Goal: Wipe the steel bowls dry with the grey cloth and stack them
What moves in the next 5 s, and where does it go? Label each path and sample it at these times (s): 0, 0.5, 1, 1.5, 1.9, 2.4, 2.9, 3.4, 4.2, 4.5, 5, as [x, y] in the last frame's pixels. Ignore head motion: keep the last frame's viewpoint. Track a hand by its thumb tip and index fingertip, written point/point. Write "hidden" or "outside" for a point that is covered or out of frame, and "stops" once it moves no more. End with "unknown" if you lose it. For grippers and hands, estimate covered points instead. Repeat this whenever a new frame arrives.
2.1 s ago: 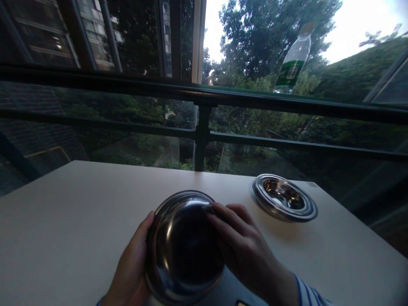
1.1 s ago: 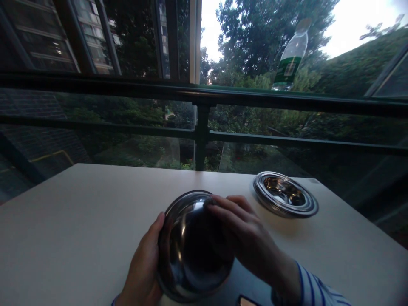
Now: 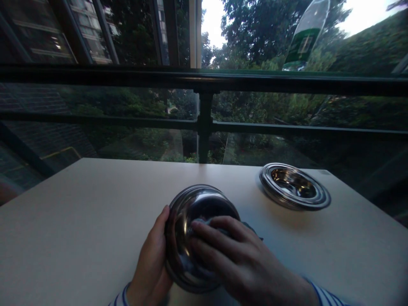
steel bowl: [199, 234] [200, 239] [198, 238] [197, 238] [198, 236] [198, 231] [192, 229] [190, 231] [193, 233] [195, 235] [195, 236]
grey cloth: [203, 224] [204, 224] [205, 225] [204, 226] [203, 222] [202, 233] [202, 232] [198, 229] [202, 218] [201, 207] [199, 218]
left hand: [177, 210]/[189, 205] [175, 210]/[186, 204] [174, 211]/[186, 206] [173, 212]/[185, 206] [173, 211]/[185, 206] [174, 211]/[186, 206] [168, 210]/[181, 206] [162, 209]/[176, 203] [168, 209]/[181, 203] [170, 210]/[181, 204] [172, 211]/[184, 206]
right hand: [210, 253]/[193, 236] [220, 229]/[205, 213] [215, 242]/[200, 228] [212, 249]/[197, 238] [211, 246]/[197, 232] [207, 254]/[190, 242] [209, 260]/[189, 248] [212, 253]/[195, 243] [215, 242]/[199, 228] [210, 241]/[196, 223] [214, 238]/[198, 226]

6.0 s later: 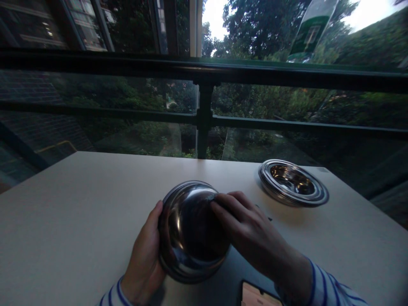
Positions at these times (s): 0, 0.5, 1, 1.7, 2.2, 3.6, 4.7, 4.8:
steel bowl: [194, 232] [193, 232] [197, 234] [195, 236] [182, 221] [188, 224] [195, 228] [198, 233]
grey cloth: [214, 199] [213, 199] [209, 199] [197, 208] [202, 213] [188, 237] [231, 215] [206, 193]
left hand: [169, 204]/[181, 197] [168, 205]/[179, 199] [172, 206]/[183, 199] [171, 205]/[183, 200] [156, 202]/[169, 198] [161, 205]/[175, 198] [174, 206]/[185, 200] [174, 206]/[184, 198]
right hand: [218, 219]/[207, 207] [218, 218]/[208, 208] [213, 230]/[201, 218] [204, 237]/[192, 222] [212, 234]/[203, 231] [210, 240]/[193, 230] [203, 242]/[185, 225] [212, 223]/[196, 204]

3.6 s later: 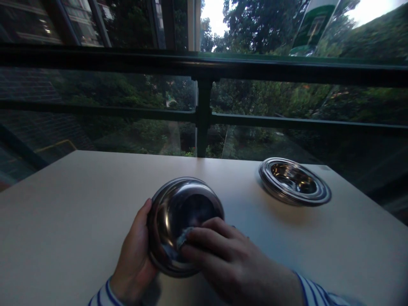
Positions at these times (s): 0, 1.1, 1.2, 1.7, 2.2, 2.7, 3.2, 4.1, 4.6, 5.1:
steel bowl: [186, 224] [192, 229] [196, 234] [190, 222] [192, 230] [196, 235] [186, 226] [189, 230] [185, 225] [182, 220]
grey cloth: [185, 238] [229, 216] [204, 192] [221, 227] [205, 194] hidden hidden [217, 195] [207, 212] [196, 233]
left hand: [159, 204]/[173, 198] [171, 206]/[183, 200] [171, 206]/[182, 198] [168, 207]/[180, 201] [166, 204]/[178, 197] [174, 205]/[184, 198] [166, 203]/[175, 232] [151, 205]/[177, 233] unknown
right hand: [208, 241]/[190, 231] [200, 244]/[182, 226] [210, 224]/[193, 205] [199, 251]/[182, 232] [208, 225]/[193, 207] [208, 223]/[192, 203] [184, 240]/[165, 223] [217, 177]/[202, 168] [156, 267]/[145, 243] [160, 297]/[152, 279]

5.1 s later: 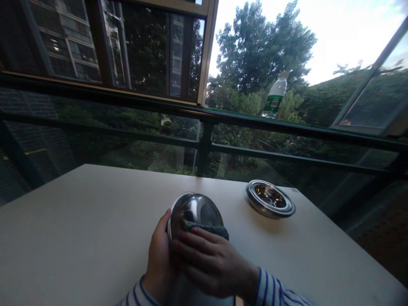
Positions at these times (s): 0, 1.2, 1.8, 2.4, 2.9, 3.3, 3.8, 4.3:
steel bowl: [195, 224] hidden [193, 225] [186, 218] [188, 221] [193, 226] [199, 219] [196, 236]
grey cloth: [208, 230] [186, 204] [199, 183] [212, 210] [203, 200] [189, 205] [172, 212] [189, 195]
right hand: [187, 272]/[177, 264] [175, 246]/[166, 232] [207, 187]/[194, 181] [217, 235]/[213, 210] [206, 208]/[197, 191] [186, 232]/[174, 211] [173, 242]/[162, 220] [196, 201]/[187, 191]

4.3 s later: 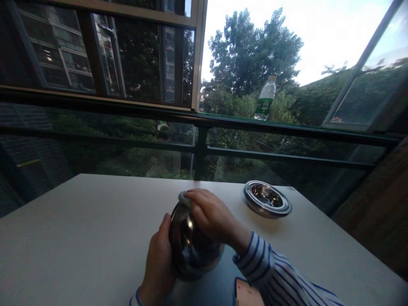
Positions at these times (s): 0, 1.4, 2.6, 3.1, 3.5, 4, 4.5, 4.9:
steel bowl: [194, 241] [195, 234] [192, 233] [196, 246] [191, 238] [187, 230] [190, 232] [193, 233]
grey cloth: [186, 201] [211, 201] hidden [188, 203] [186, 204] [209, 232] [166, 225] [215, 198]
right hand: [193, 206]/[183, 196] [214, 201]/[206, 189] [198, 239]/[191, 213] [194, 208]/[185, 200] [192, 215]/[183, 204] [213, 247]/[212, 219] [173, 244]/[165, 219] [213, 198]/[206, 191]

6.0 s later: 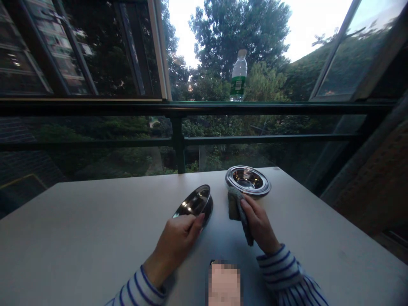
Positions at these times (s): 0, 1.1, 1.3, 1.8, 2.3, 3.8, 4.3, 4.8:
steel bowl: [193, 210] [198, 227] stops
grey cloth: [238, 211] [220, 204] [205, 197] [194, 195] [194, 200] [197, 207] [201, 194] [195, 192]
left hand: [205, 220]/[201, 238] [215, 195]/[215, 194] [194, 179]/[196, 183] [181, 175]/[183, 174] [190, 183]/[190, 179] [203, 186]/[206, 185] [173, 175]/[172, 175] [165, 178]/[163, 170]
right hand: [241, 199]/[232, 194] [226, 185]/[218, 185] [219, 174]/[216, 173] [216, 200]/[208, 169] [224, 174]/[219, 172] [203, 191]/[195, 192] [232, 169]/[227, 170] [236, 170]/[231, 164]

